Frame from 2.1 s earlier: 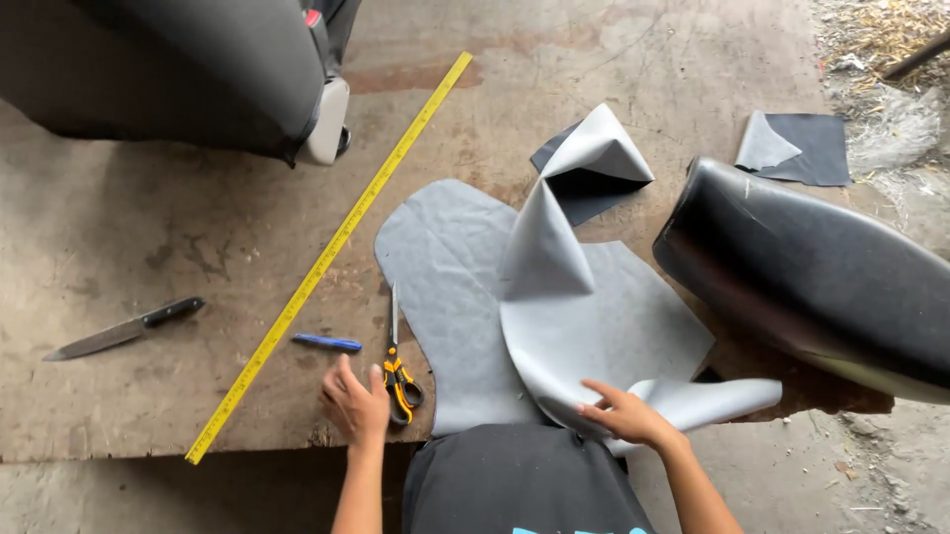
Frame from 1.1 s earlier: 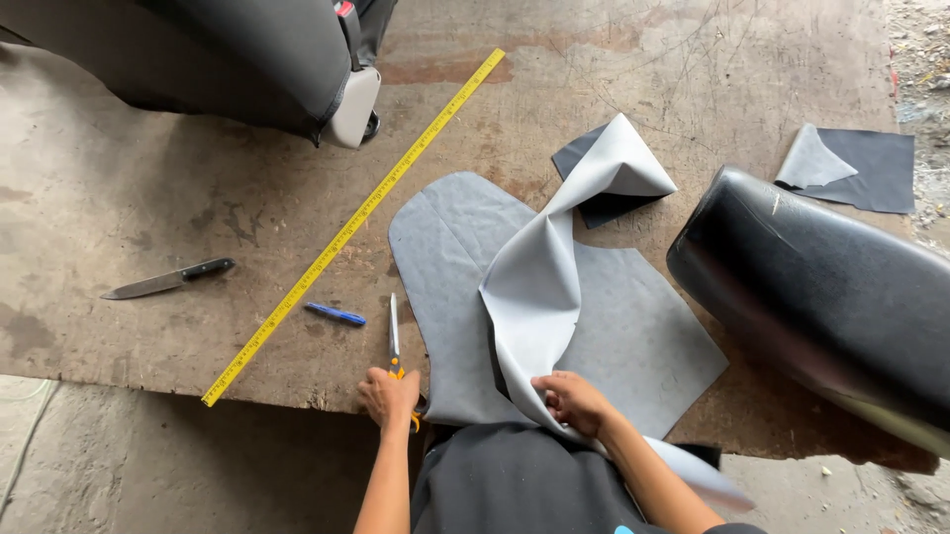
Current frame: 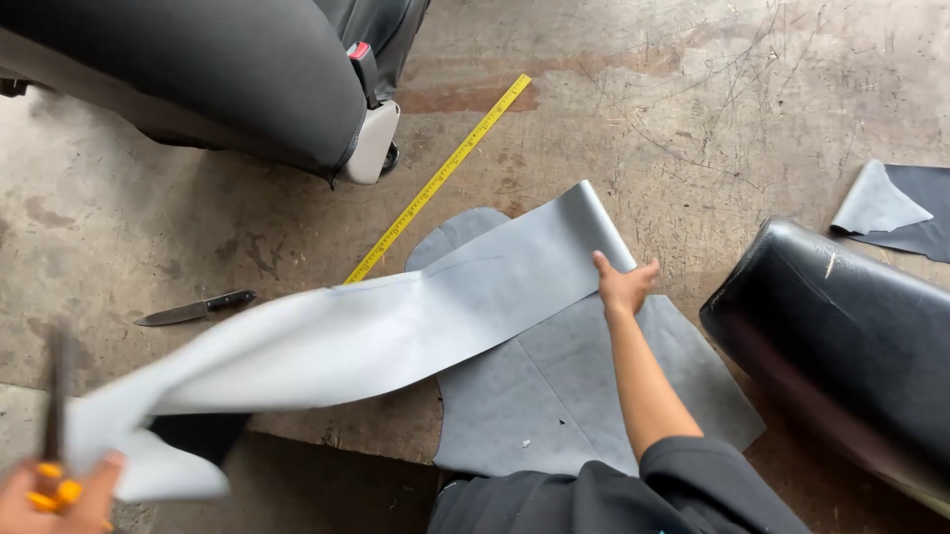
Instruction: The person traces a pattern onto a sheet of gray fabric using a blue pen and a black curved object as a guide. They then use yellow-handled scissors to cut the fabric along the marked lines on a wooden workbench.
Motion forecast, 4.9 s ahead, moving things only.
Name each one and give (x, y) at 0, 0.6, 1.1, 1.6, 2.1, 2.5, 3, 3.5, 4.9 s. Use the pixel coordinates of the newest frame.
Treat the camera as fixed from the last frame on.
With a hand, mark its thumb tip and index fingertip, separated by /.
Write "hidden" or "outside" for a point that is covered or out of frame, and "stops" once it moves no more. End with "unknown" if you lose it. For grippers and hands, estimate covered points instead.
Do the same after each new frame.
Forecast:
yellow-handled scissors: (52, 460) (203, 344) (478, 405) stops
blue pen: (356, 350) (356, 350) (356, 350) (379, 358) (453, 360) (501, 355) (527, 331) (539, 327) (547, 337)
long gray fabric strip with black backing: (378, 329) (449, 278) (432, 275) (450, 277) stops
left hand: (119, 452)/(74, 481) (226, 345)/(206, 351) (476, 414)/(472, 391) (372, 368)/(369, 359) (471, 355)/(468, 355) (526, 343)/(539, 345) (539, 333)/(542, 328) (545, 330)/(550, 325) (553, 340)/(559, 337)
right hand: (596, 252)/(656, 262) (645, 394)/(674, 399) (621, 399)/(650, 385) (624, 411)/(655, 394) (622, 413)/(659, 398) (617, 407)/(658, 397) stops

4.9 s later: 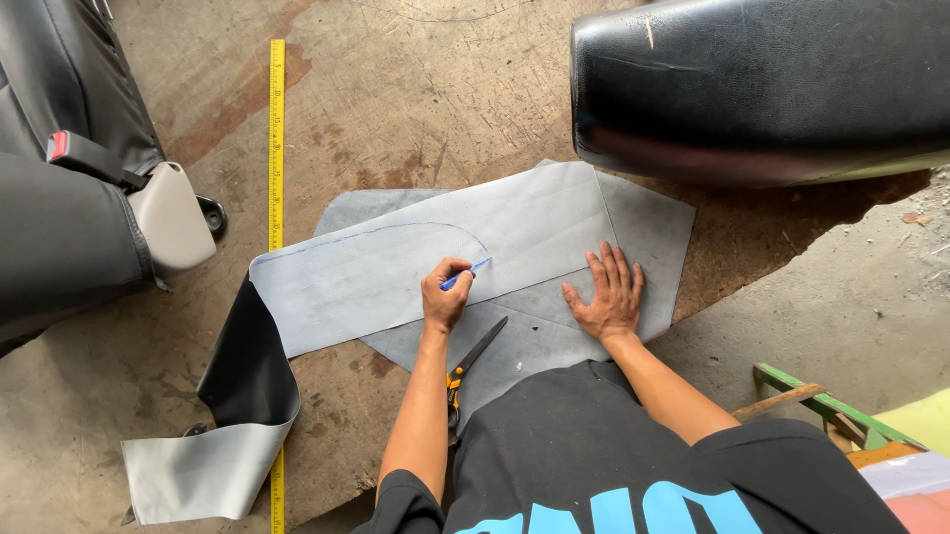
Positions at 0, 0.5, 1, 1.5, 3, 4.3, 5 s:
yellow-handled scissors: (460, 371) (460, 371) (460, 371) (460, 371) (453, 367) (304, 497) outside
blue pen: (465, 273) (468, 278) (472, 285) (480, 299) (363, 415) stops
long gray fabric strip with black backing: (344, 283) (344, 283) (344, 283) (344, 283) (329, 294) (379, 304) (281, 343)
left hand: (469, 273)/(472, 266) (471, 279)/(475, 271) (476, 286)/(479, 278) (484, 299)/(488, 292) (446, 400)/(426, 396) (311, 497)/(294, 518) outside
right hand: (563, 286)/(588, 254) (562, 287)/(588, 255) (563, 286)/(588, 254) (562, 287)/(587, 256) (544, 289)/(554, 244) (516, 327)/(513, 279) (425, 370)/(417, 331)

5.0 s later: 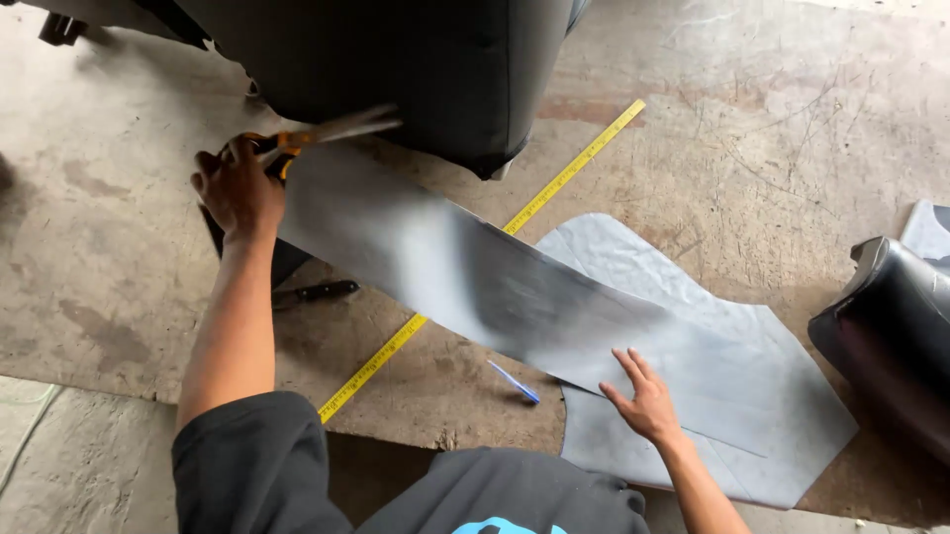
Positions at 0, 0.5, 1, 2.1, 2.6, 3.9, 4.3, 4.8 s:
yellow-handled scissors: (300, 139) (427, 415) (595, 496) (626, 458) (631, 460) (638, 476) (653, 480) (674, 477)
long gray fabric strip with black backing: (475, 279) (478, 280) (478, 280) (481, 285) (483, 288) (495, 306) (499, 312) (504, 317)
left hand: (280, 161)/(250, 146) (463, 429)/(433, 436) outside (639, 500)/(632, 516) (648, 502)/(640, 520) (656, 521)/outside (673, 525)/outside (696, 520)/outside
right hand: (604, 386)/(614, 351) (657, 407)/(697, 389) (649, 450)/(642, 448) (625, 413)/(624, 417) (626, 418)/(627, 423) (655, 449)/(649, 471) (657, 469)/(655, 494) (688, 479)/(684, 510)

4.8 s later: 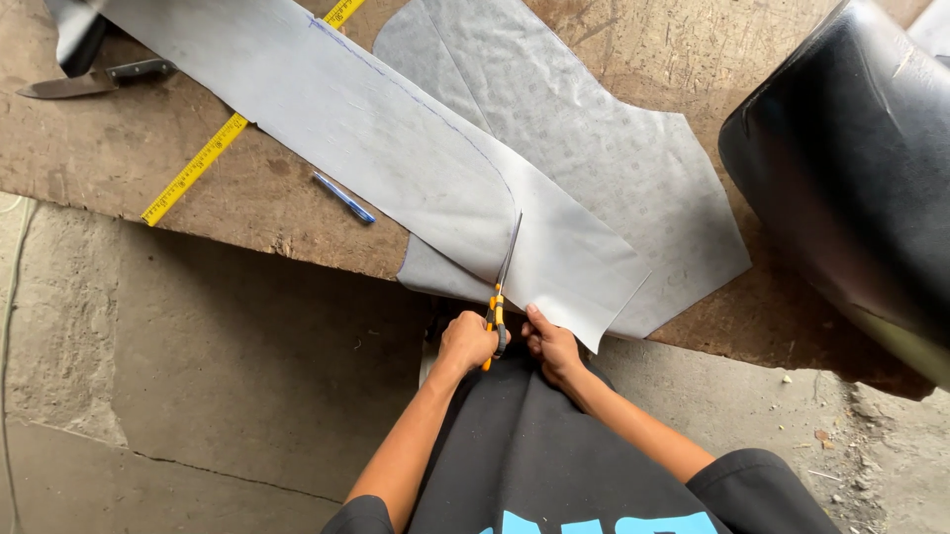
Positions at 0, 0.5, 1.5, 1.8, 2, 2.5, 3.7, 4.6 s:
yellow-handled scissors: (497, 295) (502, 306) (532, 315) (550, 329) (555, 331) (551, 318) (560, 315) (561, 327)
long gray fabric strip with black backing: (344, 111) (341, 117) (385, 167) (381, 166) (385, 173) (399, 188) (418, 199) (429, 226)
left hand: (504, 335)/(497, 350) (505, 347)/(500, 363) (543, 350)/(541, 358) (555, 369)/(559, 380) (570, 372)/(572, 382) (563, 357)/(568, 365) (582, 349)/(579, 353) (591, 355)/(590, 368)
right hand: (527, 303)/(520, 332) (519, 320)/(517, 349) (611, 352)/(582, 315) (614, 353)/(587, 317) (591, 325)/(568, 285) (599, 328)/(570, 299) (560, 272)/(547, 207) (543, 293)/(537, 240)

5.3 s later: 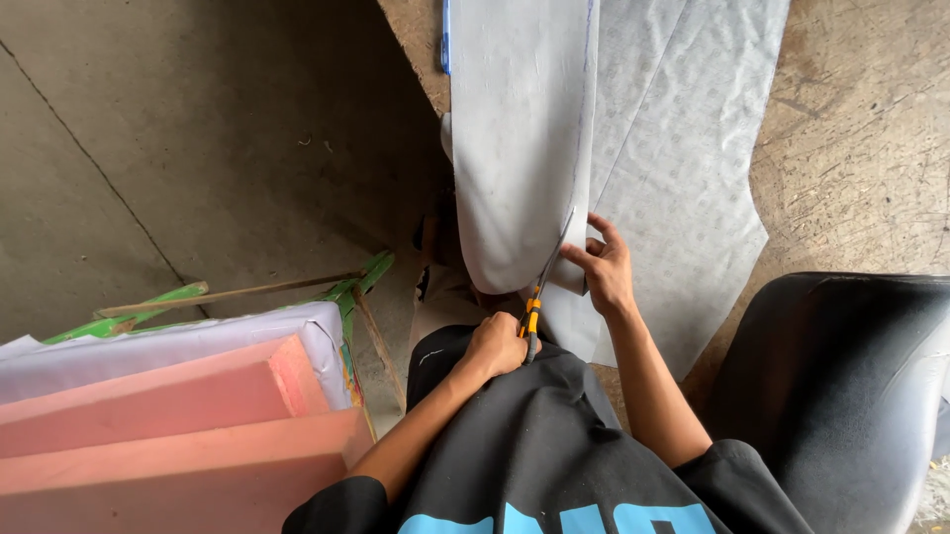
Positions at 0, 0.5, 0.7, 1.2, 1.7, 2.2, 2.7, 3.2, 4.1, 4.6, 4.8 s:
yellow-handled scissors: (536, 295) (534, 294) (535, 294) (536, 286) (538, 282) (539, 280) (544, 273) (547, 271) (550, 270) (549, 266) (547, 256)
long gray fabric strip with black backing: (518, 119) (514, 114) (514, 114) (511, 110) (510, 107) (508, 101) (508, 98) stops
left hand: (538, 338)/(524, 350) (539, 333)/(527, 346) (541, 336)/(528, 349) (546, 329)/(534, 342) (544, 321)/(532, 335) (544, 320)/(533, 338) (552, 316)/(543, 329) (560, 315)/(551, 334) (561, 312)/(554, 325) (567, 311)/(554, 324) (561, 297)/(552, 313)
right hand: (560, 250)/(583, 214) (556, 247)/(578, 213) (556, 247)/(579, 214) (552, 254)/(572, 221) (551, 263)/(569, 228) (564, 209)/(567, 210) (565, 216)/(566, 220) (559, 234)/(563, 241) (561, 268)/(565, 268) (558, 281)/(562, 283) (558, 288)/(562, 290)

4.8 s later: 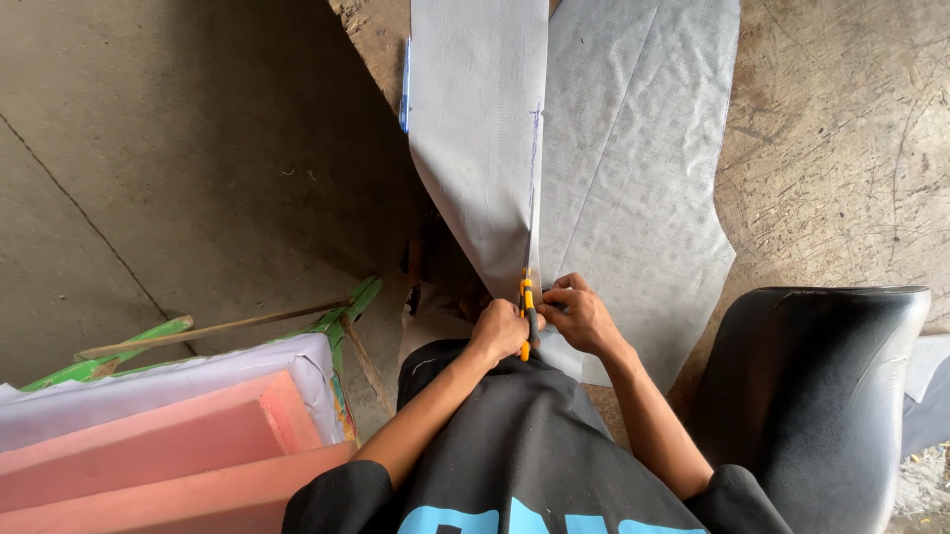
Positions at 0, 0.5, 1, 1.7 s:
yellow-handled scissors: (527, 282) (525, 276) (528, 265) (526, 256)
left hand: (542, 321)/(534, 337) (537, 315)/(533, 332) (542, 305)/(535, 322) (540, 298)/(537, 307)
right hand: (539, 312)/(543, 312) (543, 321)/(544, 321) (546, 327)/(546, 325) (542, 331)/(546, 337)

